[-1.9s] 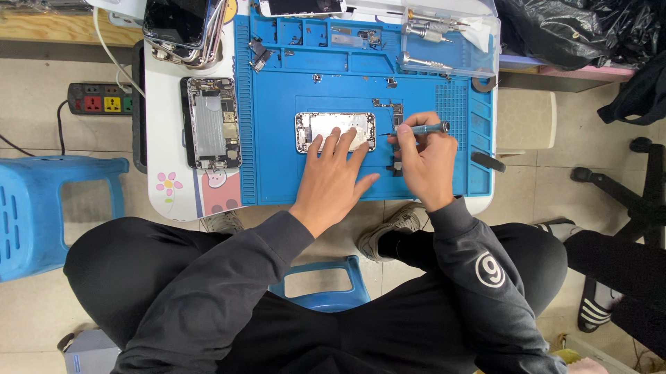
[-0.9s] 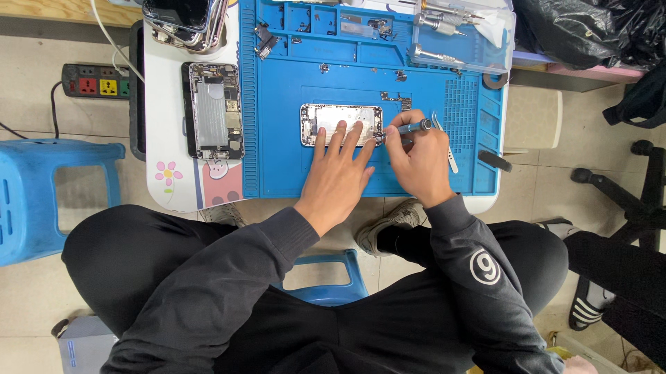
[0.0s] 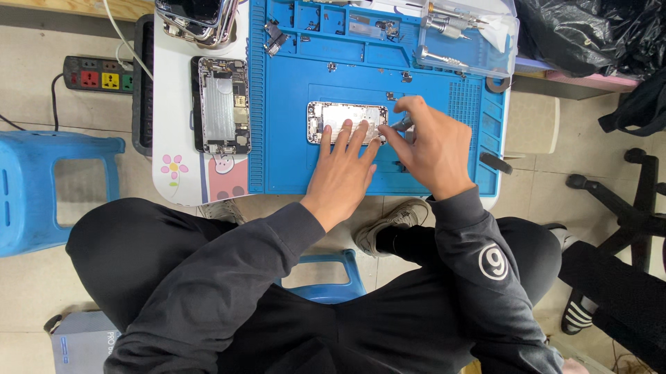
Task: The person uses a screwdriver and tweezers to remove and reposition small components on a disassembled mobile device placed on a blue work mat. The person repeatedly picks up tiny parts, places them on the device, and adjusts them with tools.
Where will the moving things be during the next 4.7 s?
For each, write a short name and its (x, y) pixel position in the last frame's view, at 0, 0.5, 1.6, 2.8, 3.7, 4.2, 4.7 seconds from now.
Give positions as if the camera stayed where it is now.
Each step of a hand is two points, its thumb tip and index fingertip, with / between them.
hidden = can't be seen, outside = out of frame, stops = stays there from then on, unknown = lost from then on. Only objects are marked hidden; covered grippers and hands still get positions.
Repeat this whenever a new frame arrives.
blue precision screwdriver: (404, 126) (389, 131) (398, 126) (392, 132) hidden hidden hidden
right hand: (384, 127)/(396, 111) (393, 125)/(387, 115) (398, 125)/(391, 108) (404, 122)/(403, 118) (395, 128)/(390, 114) (399, 120)/(398, 119) (388, 123)/(387, 114)

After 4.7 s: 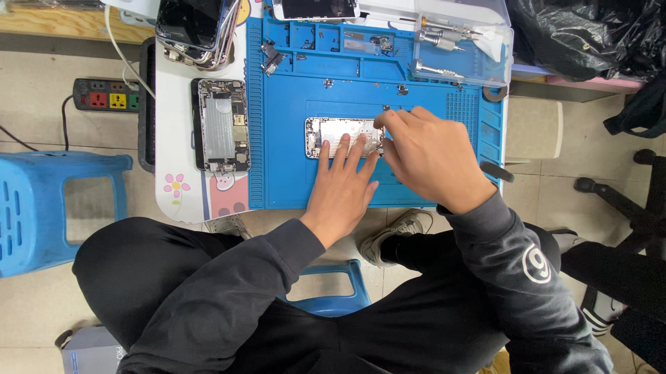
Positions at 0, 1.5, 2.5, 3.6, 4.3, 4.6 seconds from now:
left hand: (377, 182)/(376, 155) (371, 156)/(374, 147) stops
right hand: (386, 137)/(385, 129) (392, 139)/(388, 133) (390, 143)/(388, 136) (395, 135)/(394, 130) (431, 134)/(438, 129) (433, 130)/(433, 132)

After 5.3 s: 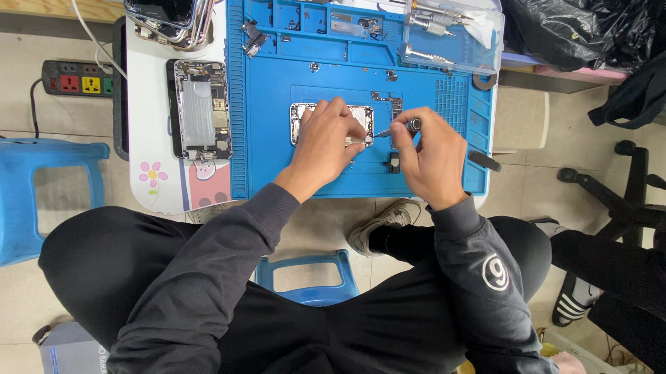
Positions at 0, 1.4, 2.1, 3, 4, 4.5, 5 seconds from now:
blue precision screwdriver: (400, 129) (391, 135) (405, 128) (395, 129) (425, 116) (416, 117) (415, 114)
left hand: (357, 146)/(360, 138) (359, 145)/(360, 137) (351, 145)/(362, 146) (355, 141)/(364, 144) (368, 129)/(374, 123) (364, 131)/(369, 132) (359, 133)/(360, 133)
right hand: (397, 121)/(397, 127) (372, 127)/(378, 139) (391, 116)/(389, 130) (376, 121)/(380, 133) (421, 102)/(408, 119) (412, 102)/(398, 120) (408, 100)/(395, 118)

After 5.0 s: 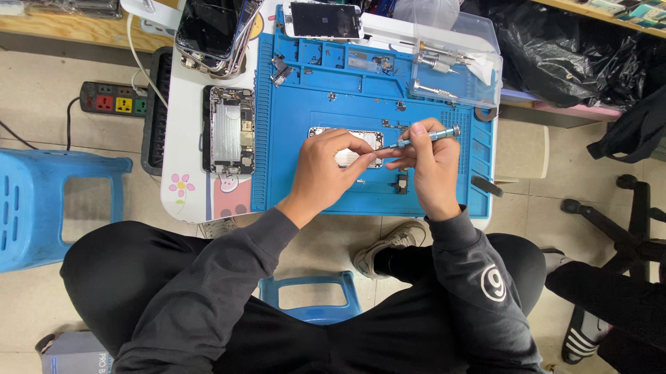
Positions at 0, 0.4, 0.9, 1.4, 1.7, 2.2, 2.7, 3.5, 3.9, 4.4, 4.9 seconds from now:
blue precision screwdriver: (421, 138) (421, 141) (444, 142) (447, 148) (445, 151) (442, 162) (418, 155) (404, 158) (400, 159) (401, 161) (391, 160)
left hand: (371, 153)/(372, 153) (370, 152)/(372, 153) (375, 153)/(379, 150) (373, 156)/(382, 160) stops
right hand: (415, 125)/(403, 141) (413, 129)/(402, 143) (444, 128)/(427, 142) (447, 135)/(431, 148) (445, 138)/(430, 151) (436, 149)/(423, 163) (403, 144)/(398, 157) (387, 147)/(389, 159) (381, 149)/(386, 158) (379, 151)/(385, 156) (391, 157)/(390, 158)

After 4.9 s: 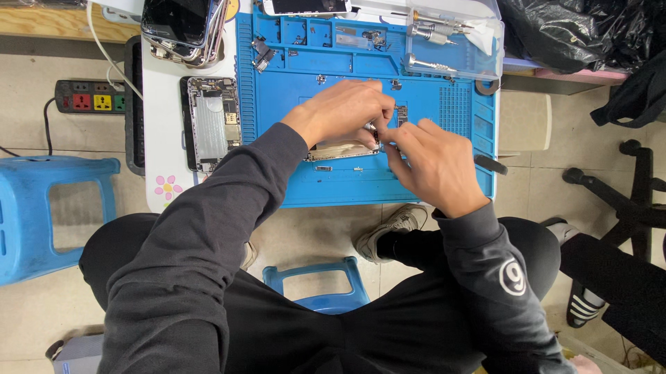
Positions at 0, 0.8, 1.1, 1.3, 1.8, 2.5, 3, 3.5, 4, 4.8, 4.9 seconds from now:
right hand: (389, 142)/(388, 143) (392, 144)/(396, 156) (391, 150)/(393, 153) (393, 145)/(395, 152) (391, 146)/(390, 142) (387, 148)/(386, 144) (392, 144)/(396, 150) (385, 139)/(402, 153) (390, 143)/(387, 136) (391, 144)/(384, 130) (389, 139)/(391, 141)

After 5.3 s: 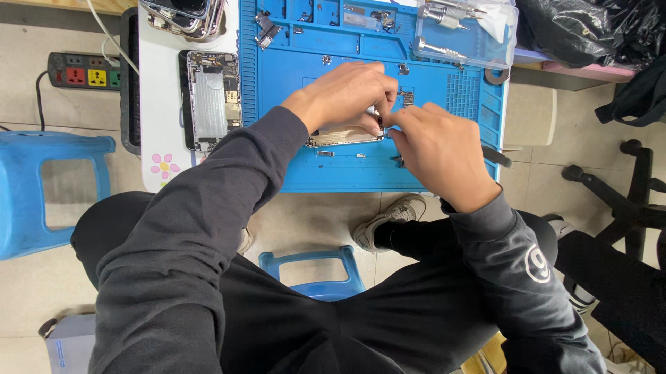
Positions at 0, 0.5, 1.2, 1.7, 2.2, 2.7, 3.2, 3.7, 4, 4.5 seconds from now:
blue precision screwdriver: (389, 133) hidden hidden (394, 134) (437, 132) (448, 127) (423, 116) (410, 115) (411, 98) (438, 91)
left hand: (376, 135)/(375, 127) (374, 135)/(377, 128) (376, 136)/(377, 126) (374, 134)/(378, 116) (379, 130)/(396, 120) (395, 125)/(402, 120) (313, 145)/(311, 148) (307, 154)/(304, 155) (310, 135)/(312, 136) (356, 143)/(357, 124)
right hand: (399, 125)/(403, 134) (390, 125)/(397, 136) (393, 127)/(399, 132) (400, 128)/(399, 125) (430, 126)/(429, 121) (451, 118)/(449, 119) (426, 106)/(424, 106) (399, 109)/(396, 110) (412, 95)/(410, 94) (440, 84)/(438, 82)

